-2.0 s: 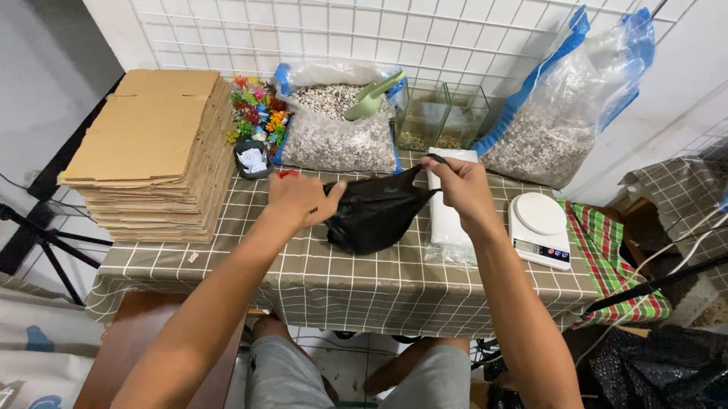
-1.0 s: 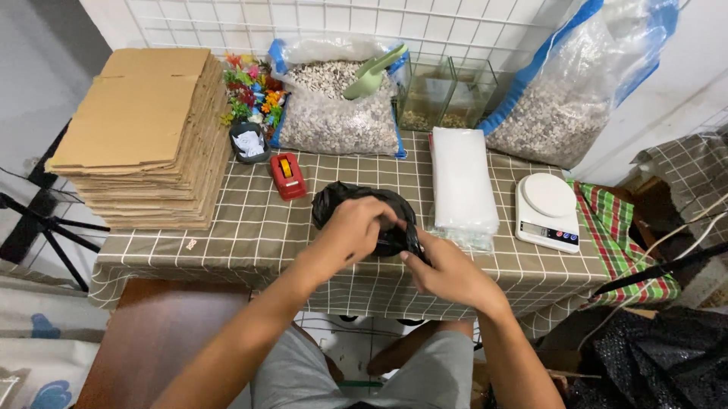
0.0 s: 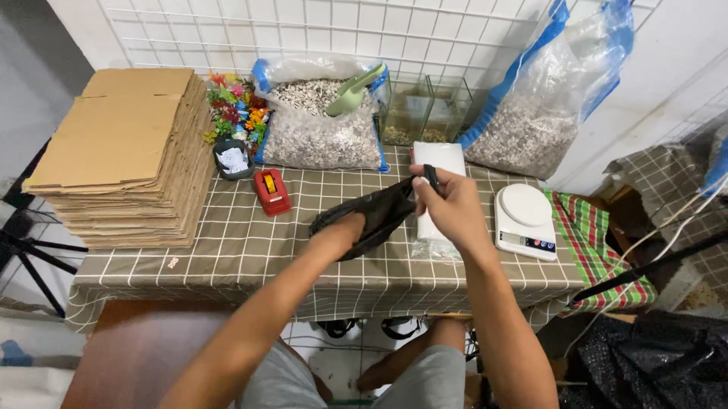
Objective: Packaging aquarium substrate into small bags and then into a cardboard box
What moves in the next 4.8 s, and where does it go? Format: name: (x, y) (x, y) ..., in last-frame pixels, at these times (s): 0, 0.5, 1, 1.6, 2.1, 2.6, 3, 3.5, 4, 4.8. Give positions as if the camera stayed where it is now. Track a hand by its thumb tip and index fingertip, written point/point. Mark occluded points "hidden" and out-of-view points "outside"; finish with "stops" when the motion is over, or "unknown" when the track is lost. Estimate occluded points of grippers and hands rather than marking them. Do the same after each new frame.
black plastic bag: (373, 218) (363, 209) (354, 204) (362, 210) (352, 236) (370, 240) (357, 237) (353, 236) (351, 228) (349, 230)
left hand: (351, 233)/(355, 222) (326, 199)/(312, 206) (309, 176)/(306, 166) (360, 216)/(346, 174) (350, 208)/(354, 220) (363, 225)/(360, 211) (353, 208)/(347, 231) (342, 213)/(336, 224) (346, 212)/(349, 204) (347, 216)/(348, 201)
right hand: (416, 181)/(408, 170) (404, 168)/(397, 161) (412, 165)/(406, 163) (372, 204)/(370, 215) (348, 223)/(374, 210) (366, 204)/(368, 229) (356, 205)/(367, 226) (355, 212)/(366, 220) (357, 208)/(354, 197) (352, 219)/(344, 198)

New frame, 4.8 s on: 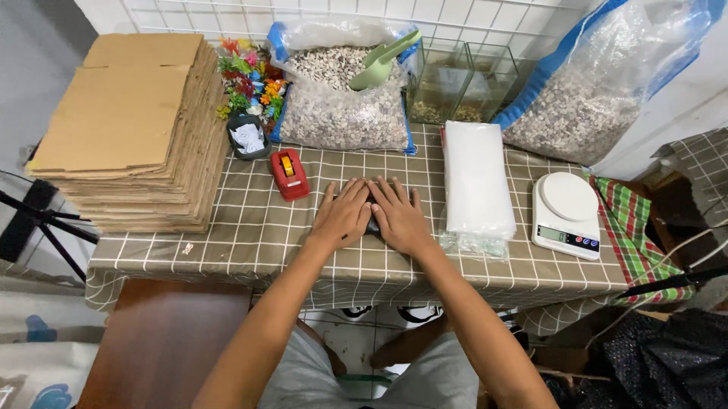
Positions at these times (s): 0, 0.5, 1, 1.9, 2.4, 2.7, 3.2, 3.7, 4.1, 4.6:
black plastic bag: (371, 219) (372, 218) (374, 217) (378, 191) (369, 201) (364, 204) (355, 203) (352, 217) stops
small cardboard box: (119, 103) (119, 103) (119, 103) (119, 103) (119, 103) (119, 103) (118, 101) (91, 102) (121, 81) (337, 137)
left hand: (369, 205)/(370, 187) (369, 204)/(369, 190) (371, 206)/(370, 189) (361, 201)/(366, 180) (373, 219)/(367, 188) (345, 200)/(336, 153) (168, 159)/(138, 152) (108, 140)/(105, 140) outside (199, 143)/(211, 142)
right hand: (374, 208)/(366, 184) (374, 208)/(368, 184) (376, 207)/(370, 186) (398, 196)/(388, 183) (371, 222)/(369, 189) (371, 221)/(369, 190) (369, 222)/(362, 185) (342, 238)/(330, 205) (355, 314)/(331, 300) outside

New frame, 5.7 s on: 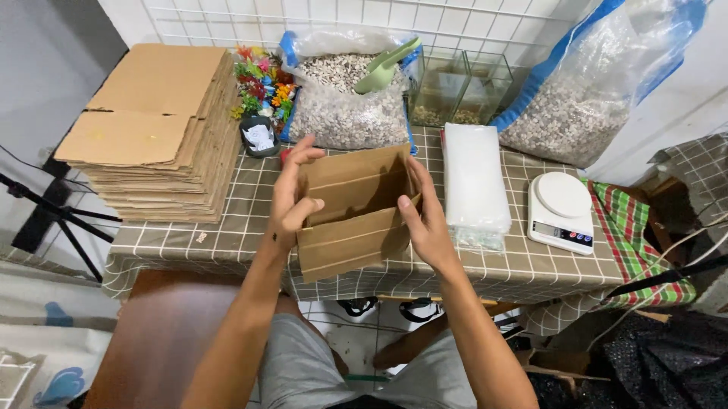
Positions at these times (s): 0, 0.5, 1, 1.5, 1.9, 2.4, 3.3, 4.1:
small cardboard box: (355, 210) (369, 197) (365, 201) (366, 208) (364, 204) (385, 149) (377, 199) (376, 195)
left hand: (320, 202)/(323, 153) (330, 169)/(332, 162) (300, 209)/(340, 198) (329, 206)/(302, 159) (315, 195)/(329, 183) (318, 126)/(337, 111) (326, 191)/(325, 161) (322, 175)/(320, 145)
right hand: (401, 197)/(409, 157) (417, 189)/(424, 188) (399, 199)/(427, 158) (417, 183)/(415, 178) (417, 185)/(417, 169) (455, 135)/(465, 106) (431, 188)/(435, 180) (433, 176)/(438, 158)

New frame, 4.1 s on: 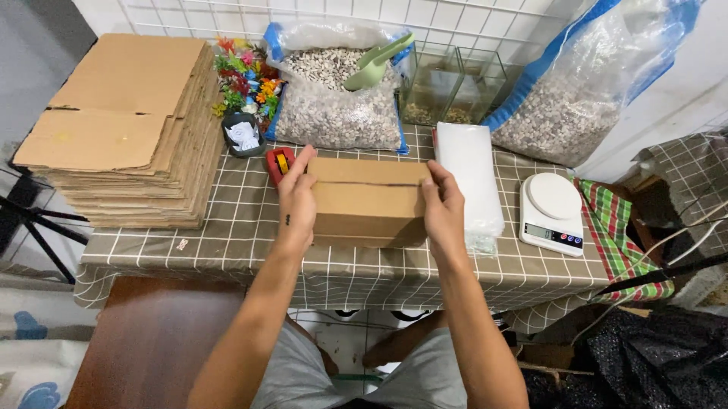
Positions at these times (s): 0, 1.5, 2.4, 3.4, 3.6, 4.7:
small cardboard box: (367, 200) (364, 202) (365, 204) (364, 204) (365, 205) (365, 224)
red tape dispenser: (280, 165) (280, 165) (282, 172) (288, 178) (290, 177) (294, 179)
left hand: (311, 179)/(308, 148) (309, 185)/(313, 157) (289, 172)/(285, 182) (279, 189)/(281, 195) (277, 189)/(277, 196) (279, 199)/(281, 198)
right hand: (427, 181)/(432, 162) (422, 187)/(427, 163) (421, 191)/(426, 167) (422, 190)/(425, 167) (422, 190)/(425, 167) (415, 189)/(414, 170)

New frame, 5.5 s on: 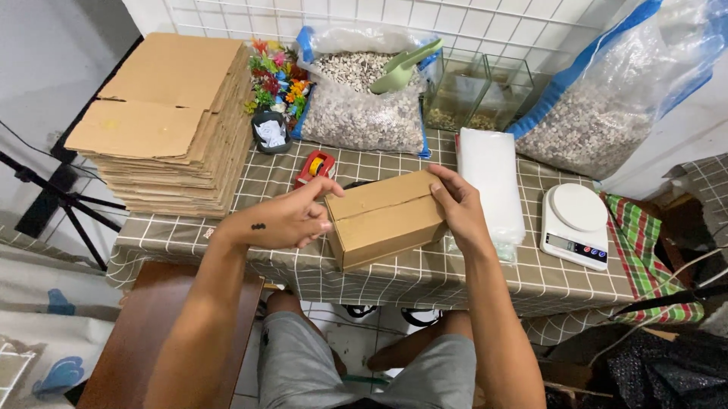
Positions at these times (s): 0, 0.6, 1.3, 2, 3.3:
left hand: (324, 223)/(339, 198) (334, 215)/(341, 197) (333, 216)/(337, 193) (324, 201)/(319, 189) (342, 215)/(331, 181)

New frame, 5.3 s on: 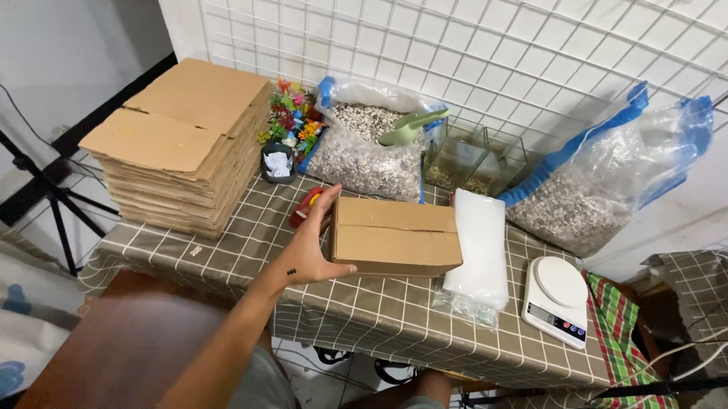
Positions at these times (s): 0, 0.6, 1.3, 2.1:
small cardboard box: (396, 235) (422, 264) (397, 266) (402, 247)
red tape dispenser: (306, 207) (306, 207) (311, 208) (269, 205)
left hand: (356, 272)/(341, 184) (374, 293)/(367, 209) (316, 232)/(289, 205) (282, 227)/(253, 222)

